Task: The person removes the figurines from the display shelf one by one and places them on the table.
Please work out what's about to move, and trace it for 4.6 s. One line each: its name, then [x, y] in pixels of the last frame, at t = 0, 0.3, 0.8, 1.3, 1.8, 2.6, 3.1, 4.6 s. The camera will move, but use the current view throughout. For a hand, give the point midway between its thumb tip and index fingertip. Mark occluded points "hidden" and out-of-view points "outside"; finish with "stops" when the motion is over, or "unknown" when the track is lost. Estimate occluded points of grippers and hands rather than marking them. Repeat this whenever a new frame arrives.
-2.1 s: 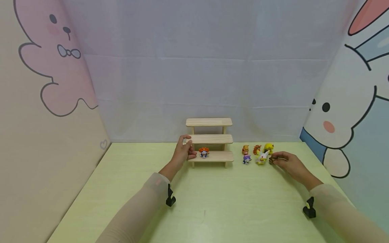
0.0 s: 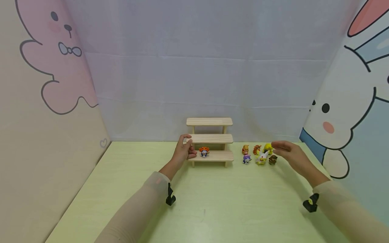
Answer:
right hand: [272, 146] [267, 144] [260, 144] [248, 145] [237, 150] [222, 153] [221, 153] [204, 150]

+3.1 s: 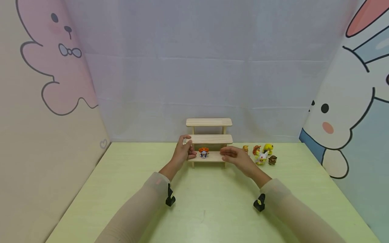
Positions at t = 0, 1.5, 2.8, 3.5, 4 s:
orange-haired figurine: [204, 153] [204, 152] [208, 153] [219, 155] [225, 155]
right hand: [221, 154] [204, 151] [206, 150] [218, 152] [224, 154]

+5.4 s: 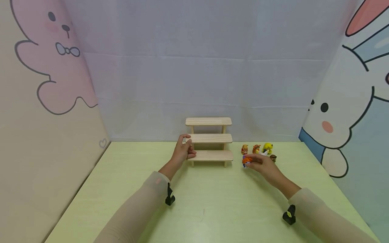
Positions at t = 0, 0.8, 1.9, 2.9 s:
right hand: [245, 160] [245, 166] [246, 166] [250, 153]

